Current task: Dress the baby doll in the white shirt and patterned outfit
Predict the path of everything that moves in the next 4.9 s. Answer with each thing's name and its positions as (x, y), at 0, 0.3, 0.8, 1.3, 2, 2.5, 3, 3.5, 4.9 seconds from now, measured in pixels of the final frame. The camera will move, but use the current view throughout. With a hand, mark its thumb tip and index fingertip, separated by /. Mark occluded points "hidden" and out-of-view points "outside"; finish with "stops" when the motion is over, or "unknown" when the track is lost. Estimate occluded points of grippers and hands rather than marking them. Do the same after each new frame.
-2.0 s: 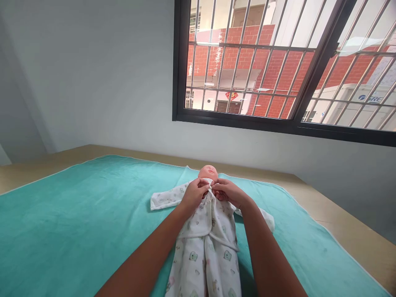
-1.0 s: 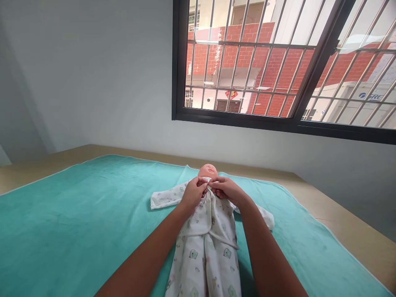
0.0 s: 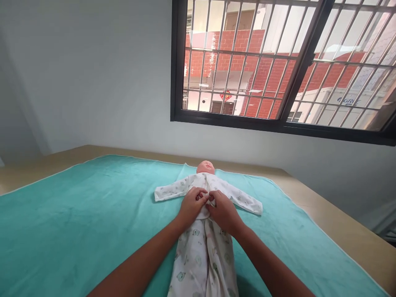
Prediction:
left hand: (207, 195)/(208, 194) (207, 194)/(205, 197) (206, 194)/(205, 199) (211, 207)/(207, 205) (209, 219)/(209, 222) (203, 198)/(204, 198) (212, 192)/(210, 197) (207, 193)/(206, 197) (212, 193)/(209, 199)
right hand: (211, 203)/(210, 201) (214, 202)/(209, 198) (212, 200)/(216, 202) (214, 201)/(215, 201) (209, 202)/(214, 201) (212, 201)/(215, 204) (220, 196)/(217, 198) (213, 200)/(216, 203) (214, 196)/(215, 197)

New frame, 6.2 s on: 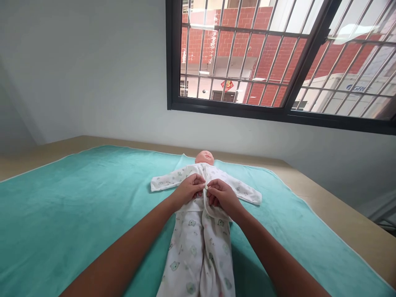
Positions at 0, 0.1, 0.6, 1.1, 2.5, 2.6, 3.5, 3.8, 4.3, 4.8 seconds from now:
left hand: (207, 185)/(205, 183) (205, 184)/(205, 183) (199, 200)/(206, 194) (197, 208)/(198, 208) (154, 177)/(150, 180) (155, 178)/(151, 181) (150, 174)/(150, 171) (148, 173)/(147, 167) (150, 181)/(150, 172) (146, 182)/(150, 176)
right hand: (209, 189)/(209, 187) (210, 189)/(209, 187) (213, 190)/(207, 188) (229, 186)/(232, 199) (258, 193)/(258, 192) (258, 193)/(256, 190) (260, 192)/(258, 184) (260, 192)/(262, 181) (258, 194)/(259, 183) (260, 191)/(262, 184)

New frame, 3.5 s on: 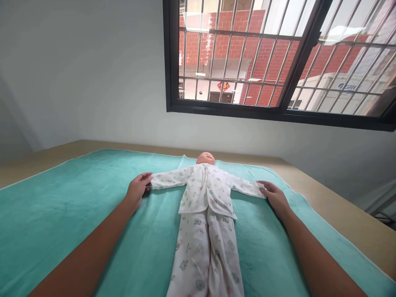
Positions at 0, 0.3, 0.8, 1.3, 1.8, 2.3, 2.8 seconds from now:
left hand: (153, 177)/(152, 173) (150, 175)/(149, 169) (153, 183)/(152, 174) (149, 185)/(153, 178) (164, 182)/(166, 179) stops
right hand: (262, 190)/(259, 182) (262, 191)/(262, 179) (259, 193)/(259, 181) (261, 189)/(262, 183) (212, 170)/(207, 170) (212, 172)/(205, 169) (211, 173)/(204, 168)

